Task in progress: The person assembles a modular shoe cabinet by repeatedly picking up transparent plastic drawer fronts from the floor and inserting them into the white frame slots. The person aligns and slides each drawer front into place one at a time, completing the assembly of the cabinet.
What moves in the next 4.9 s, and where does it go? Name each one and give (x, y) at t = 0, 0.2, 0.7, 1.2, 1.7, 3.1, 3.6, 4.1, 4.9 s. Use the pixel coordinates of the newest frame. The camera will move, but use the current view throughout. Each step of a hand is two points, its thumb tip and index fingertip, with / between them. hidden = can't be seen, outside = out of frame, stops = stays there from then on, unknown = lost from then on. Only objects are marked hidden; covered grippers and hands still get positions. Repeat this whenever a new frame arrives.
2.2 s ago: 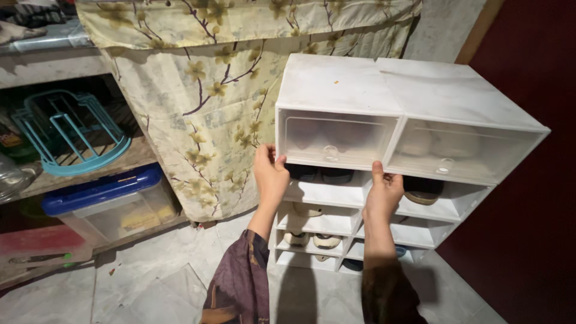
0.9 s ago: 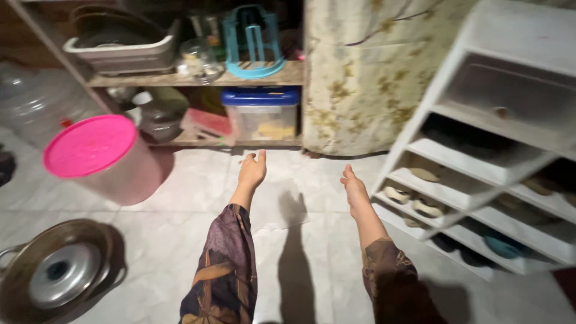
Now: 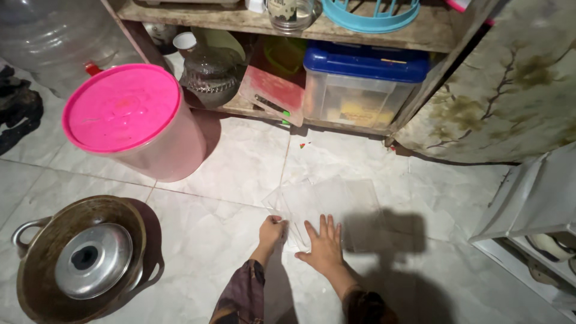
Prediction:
clear plastic drawer front: (302, 214) (302, 213) (312, 204) (345, 187) (520, 219) outside outside outside outside
left hand: (286, 222)/(280, 220) (287, 220)/(283, 220) (284, 195)/(285, 198) (300, 166)/(319, 164) (466, 197)/(466, 179) outside outside outside outside
right hand: (298, 257)/(307, 221) (299, 253)/(304, 226) (334, 213)/(334, 203) (395, 226)/(374, 209) outside outside outside outside outside

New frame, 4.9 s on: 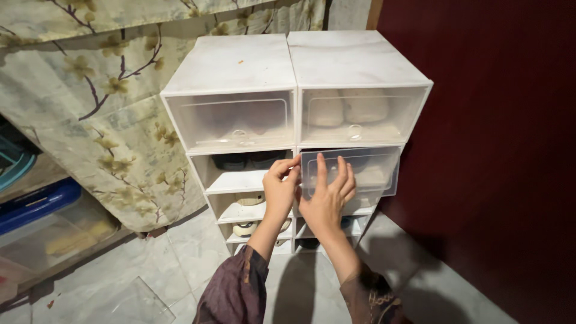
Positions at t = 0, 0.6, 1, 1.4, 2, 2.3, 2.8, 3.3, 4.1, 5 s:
left hand: (298, 167)/(300, 157) (302, 160)/(296, 153) (301, 160)/(296, 155) (300, 160)/(297, 156) (297, 180)/(294, 159) (306, 195)/(291, 167) (300, 190)/(292, 170) (300, 188)/(293, 173) (299, 185)/(292, 179) (314, 183)/(293, 178)
right hand: (297, 188)/(319, 152) (301, 180)/(307, 157) (305, 177)/(309, 153) (306, 175)/(309, 151) (316, 189)/(328, 167) (386, 180)/(394, 166) (381, 181)/(386, 177) (310, 194)/(312, 189) (310, 187)/(310, 185) (359, 181)/(360, 174)

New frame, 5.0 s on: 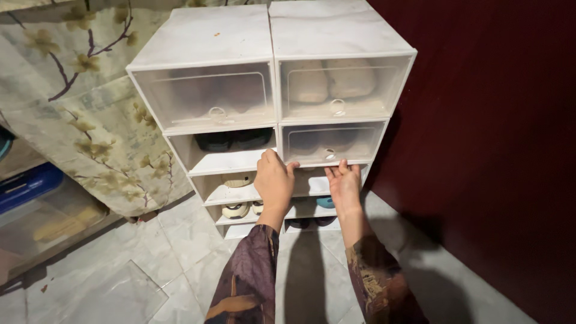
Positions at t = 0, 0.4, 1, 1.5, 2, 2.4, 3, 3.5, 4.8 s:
clear plastic drawer front: hidden hidden hidden hidden hidden outside outside (33, 305) (231, 178)
left hand: (297, 163)/(276, 159) (289, 169)/(275, 159) (189, 206)/(182, 204) outside outside outside outside outside (193, 190)/(192, 180)
right hand: (344, 160)/(345, 153) (345, 161)/(343, 160) (262, 191)/(261, 193) (147, 229)/(162, 238) outside/(72, 316) outside outside (93, 303)/(96, 283) (268, 170)/(268, 151)

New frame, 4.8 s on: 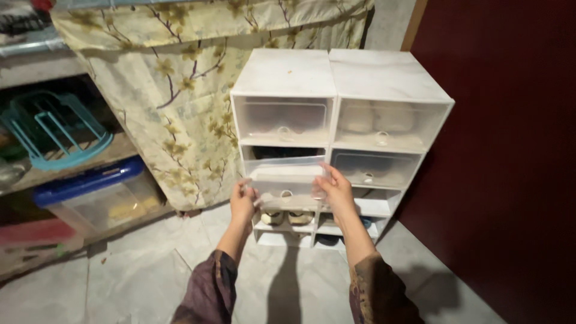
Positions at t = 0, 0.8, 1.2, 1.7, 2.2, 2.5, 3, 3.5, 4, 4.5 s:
clear plastic drawer front: (285, 183) (287, 177) (286, 174) (287, 176) (287, 171) (285, 169) stops
left hand: (252, 189)/(251, 181) (243, 169)/(241, 159) (242, 162)/(248, 165) (244, 164)/(250, 165) (240, 159)/(239, 155) (238, 151)/(236, 136) (238, 152)/(237, 141) (236, 157)/(239, 147) (251, 177)/(241, 163) (251, 178)/(244, 165)
right hand: (319, 179)/(320, 165) (319, 165)/(322, 164) (320, 162)/(322, 164) (241, 192)/(250, 159) (237, 171)/(242, 149) (238, 170)/(241, 150) (241, 167)/(243, 149) (236, 170)/(239, 152) (327, 187)/(332, 188) (324, 183)/(326, 183)

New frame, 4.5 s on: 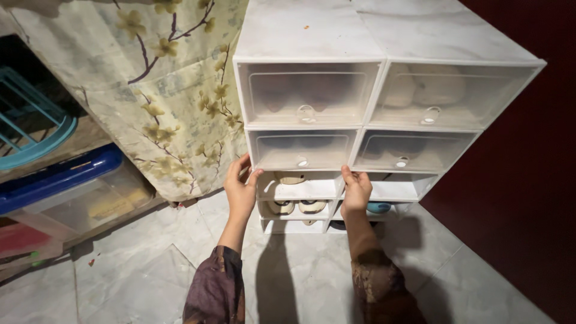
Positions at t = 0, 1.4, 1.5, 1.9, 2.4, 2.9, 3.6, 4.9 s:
clear plastic drawer front: hidden hidden hidden hidden hidden hidden outside (103, 318)
left hand: (261, 170)/(250, 154) (295, 169)/(250, 156) (294, 167)/(249, 157) (278, 167)/(251, 159) (233, 188)/(217, 184) (114, 231)/(108, 233) outside outside
right hand: (346, 169)/(347, 168) (322, 167)/(352, 167) (320, 166)/(353, 168) (334, 169)/(348, 168) (316, 200)/(310, 206) (234, 231)/(233, 234) outside (149, 319)/(134, 312)

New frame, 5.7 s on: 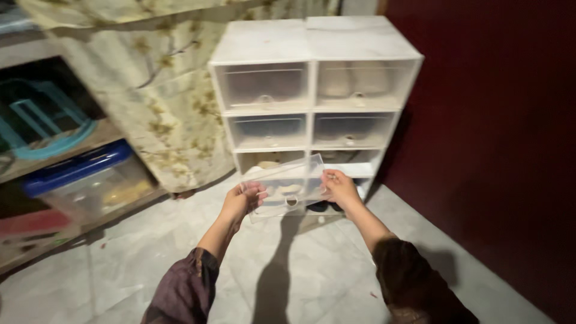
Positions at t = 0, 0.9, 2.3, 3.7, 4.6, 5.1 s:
clear plastic drawer front: (284, 185) (346, 171) (345, 162) stops
left hand: (254, 190)/(258, 186) (315, 163)/(317, 164) (311, 159)/(313, 157) (311, 154)/(306, 153) (315, 172)/(306, 161) (314, 171)/(306, 163)
right hand: (323, 178)/(324, 175) (380, 158)/(389, 155) (306, 180)/(319, 151) (313, 165)/(317, 149) (368, 173)/(375, 161) (370, 169)/(377, 165)

